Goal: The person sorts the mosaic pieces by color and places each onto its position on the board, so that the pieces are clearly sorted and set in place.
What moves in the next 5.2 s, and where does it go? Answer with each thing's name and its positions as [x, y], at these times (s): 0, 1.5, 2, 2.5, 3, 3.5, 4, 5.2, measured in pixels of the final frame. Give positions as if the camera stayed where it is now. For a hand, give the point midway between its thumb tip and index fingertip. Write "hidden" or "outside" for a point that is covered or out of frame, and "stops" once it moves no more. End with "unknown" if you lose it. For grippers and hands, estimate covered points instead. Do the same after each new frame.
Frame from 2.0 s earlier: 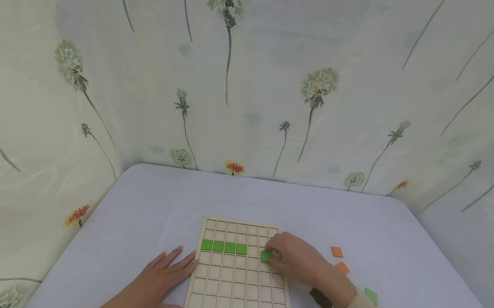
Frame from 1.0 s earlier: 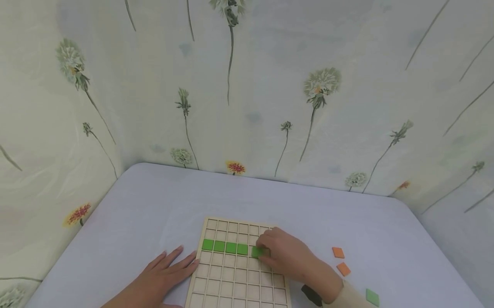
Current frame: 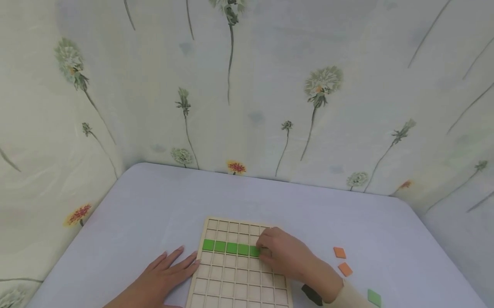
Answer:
right hand: [268, 249] [319, 265] [350, 275] [371, 288] [379, 293] [377, 291] stops

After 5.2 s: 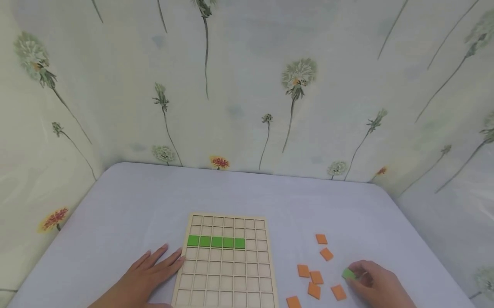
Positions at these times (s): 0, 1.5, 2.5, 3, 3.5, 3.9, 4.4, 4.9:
green square mosaic tile: [349, 275] [347, 276] [344, 274] [341, 273] [330, 270] [305, 260] [281, 249] [264, 244]
right hand: [353, 271] [352, 275] [349, 274] [346, 274] [336, 272] [313, 262] [291, 248] [276, 243]

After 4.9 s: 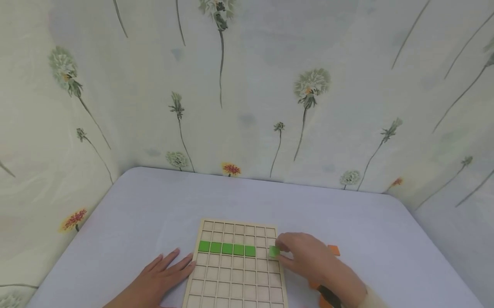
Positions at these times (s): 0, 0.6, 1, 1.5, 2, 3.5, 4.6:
green square mosaic tile: [275, 252] [263, 251] stops
right hand: [287, 252] [275, 249] [272, 250] [273, 249] [273, 249] [293, 259] [324, 281]

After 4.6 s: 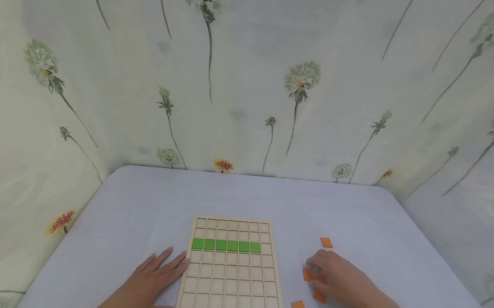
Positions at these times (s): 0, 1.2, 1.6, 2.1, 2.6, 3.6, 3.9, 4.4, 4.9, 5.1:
right hand: [316, 274] [320, 272] [317, 268] [314, 266] [314, 269] [316, 270] [317, 271] [316, 272] [310, 272] [306, 272]

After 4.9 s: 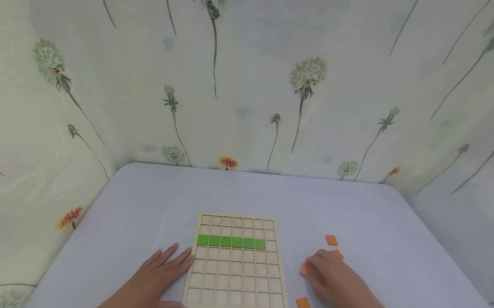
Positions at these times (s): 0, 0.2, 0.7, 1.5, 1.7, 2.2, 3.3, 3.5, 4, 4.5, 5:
orange square mosaic tile: [306, 269] [304, 270] [297, 268] [266, 267] [255, 266] [233, 265] [206, 253] [205, 253] [201, 252] [199, 251] [198, 255]
right hand: [315, 270] [311, 270] [306, 267] [275, 268] [264, 268] [242, 264] [218, 250] [216, 249] [213, 248] [214, 249] [212, 252]

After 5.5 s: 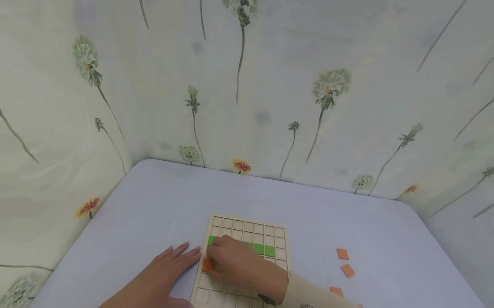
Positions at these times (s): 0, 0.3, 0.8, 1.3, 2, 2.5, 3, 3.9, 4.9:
right hand: [221, 264] [222, 264] [226, 264] [238, 268] [263, 269] [282, 272] [296, 272] [315, 298] outside

